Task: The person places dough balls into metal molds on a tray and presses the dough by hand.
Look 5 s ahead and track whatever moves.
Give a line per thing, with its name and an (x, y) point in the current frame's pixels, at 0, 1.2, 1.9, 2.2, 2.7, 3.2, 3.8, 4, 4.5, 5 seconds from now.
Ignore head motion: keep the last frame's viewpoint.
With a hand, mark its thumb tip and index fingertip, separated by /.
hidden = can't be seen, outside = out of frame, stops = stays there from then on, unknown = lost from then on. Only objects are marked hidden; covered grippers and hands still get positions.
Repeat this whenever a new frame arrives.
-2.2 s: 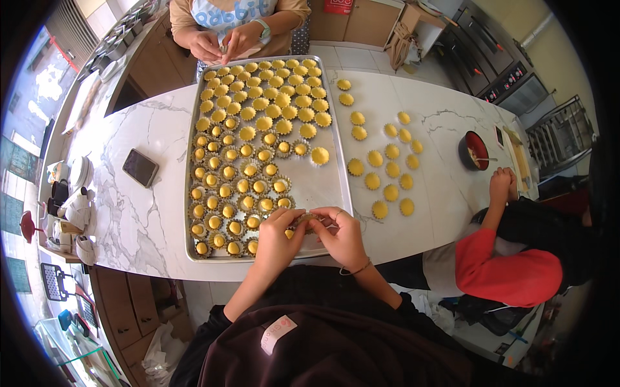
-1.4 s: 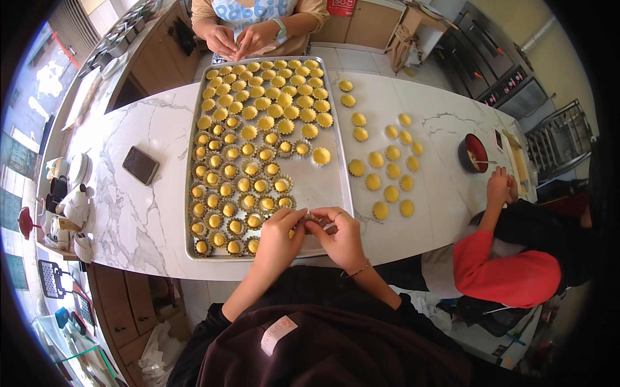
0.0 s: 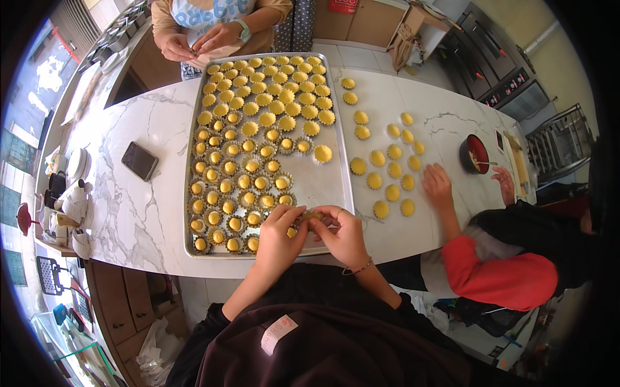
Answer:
fluted metal tart mold with yellow dough: (310, 221) (307, 219) (312, 220) (326, 220) (337, 209) (335, 213) (331, 214) (333, 216) (333, 218) (337, 219)
left hand: (304, 223)/(304, 206) (302, 221)/(303, 207) (308, 223)/(308, 206) (318, 225)/(322, 205) (335, 216)/(335, 200) (328, 214)/(329, 196) (328, 218)/(331, 202) (326, 217)/(328, 200) (327, 217)/(328, 204) (331, 219)/(333, 203)
right hand: (312, 220)/(313, 211) (310, 220)/(312, 214) (316, 219)/(316, 211) (331, 219)/(331, 205) (342, 205)/(342, 196) (337, 208)/(337, 200) (336, 211)/(336, 203) (335, 213)/(337, 206) (335, 218)/(338, 208) (338, 214)/(338, 207)

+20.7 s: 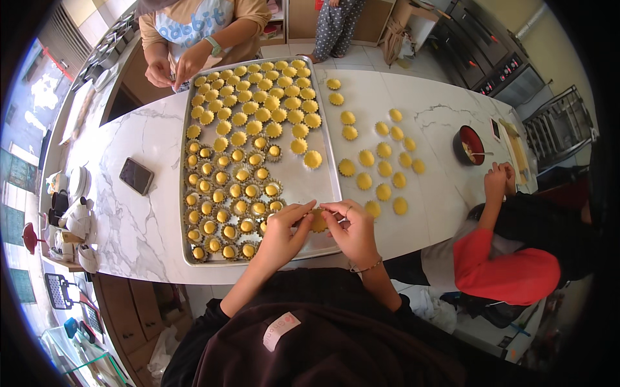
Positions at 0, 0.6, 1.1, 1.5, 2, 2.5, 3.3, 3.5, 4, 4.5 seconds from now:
right hand: (325, 213)/(323, 205) (321, 216)/(320, 203) (317, 218)/(317, 209) (316, 217)/(318, 210) (315, 220)/(316, 212) (317, 220)/(318, 211) (314, 221)/(314, 211) stops

